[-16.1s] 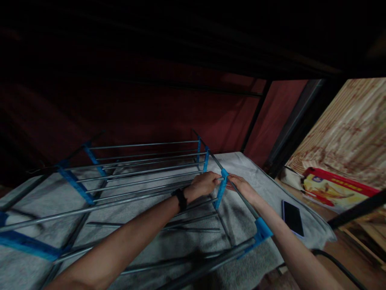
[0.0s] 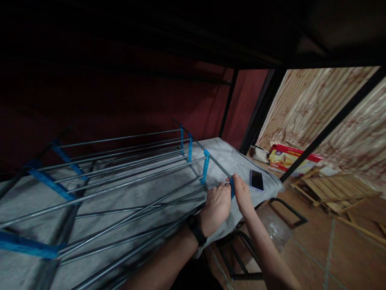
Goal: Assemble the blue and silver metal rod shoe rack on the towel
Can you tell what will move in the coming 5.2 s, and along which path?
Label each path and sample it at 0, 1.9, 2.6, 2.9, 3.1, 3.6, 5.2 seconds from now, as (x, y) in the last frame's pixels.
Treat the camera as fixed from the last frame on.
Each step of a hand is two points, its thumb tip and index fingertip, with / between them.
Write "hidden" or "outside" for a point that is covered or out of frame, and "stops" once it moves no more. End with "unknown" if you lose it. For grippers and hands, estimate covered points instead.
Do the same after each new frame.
blue and silver shoe rack: (133, 193) (127, 203) (135, 196) (136, 196) (135, 196) (134, 197) (139, 197)
silver metal rod: (142, 211) (142, 211) (154, 207) (152, 207) (151, 206) (153, 206) (154, 204)
left hand: (225, 190)/(228, 191) outside (25, 272)/(24, 251) (39, 260)/(49, 242) (43, 263)/(48, 252) (42, 264)/(48, 255) (58, 253)/(51, 259)
right hand: (235, 175)/(227, 181) (180, 202)/(178, 194) (110, 236)/(103, 241) (109, 233)/(98, 240) (109, 234)/(97, 243) (68, 253)/(61, 254) (61, 252)/(61, 258)

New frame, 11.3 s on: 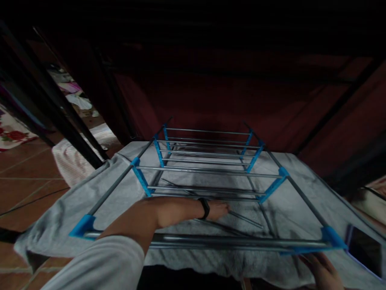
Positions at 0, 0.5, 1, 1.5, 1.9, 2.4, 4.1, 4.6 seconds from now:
silver metal rod: (208, 201) (208, 201) (206, 196) (209, 206) (217, 202) (235, 206) (198, 186) (197, 185)
right hand: (306, 253)/(305, 249) (280, 269)/(277, 263) (259, 262)/(253, 257) (256, 258)/(250, 250) (256, 258)/(250, 251) (254, 258)/(249, 245) unknown

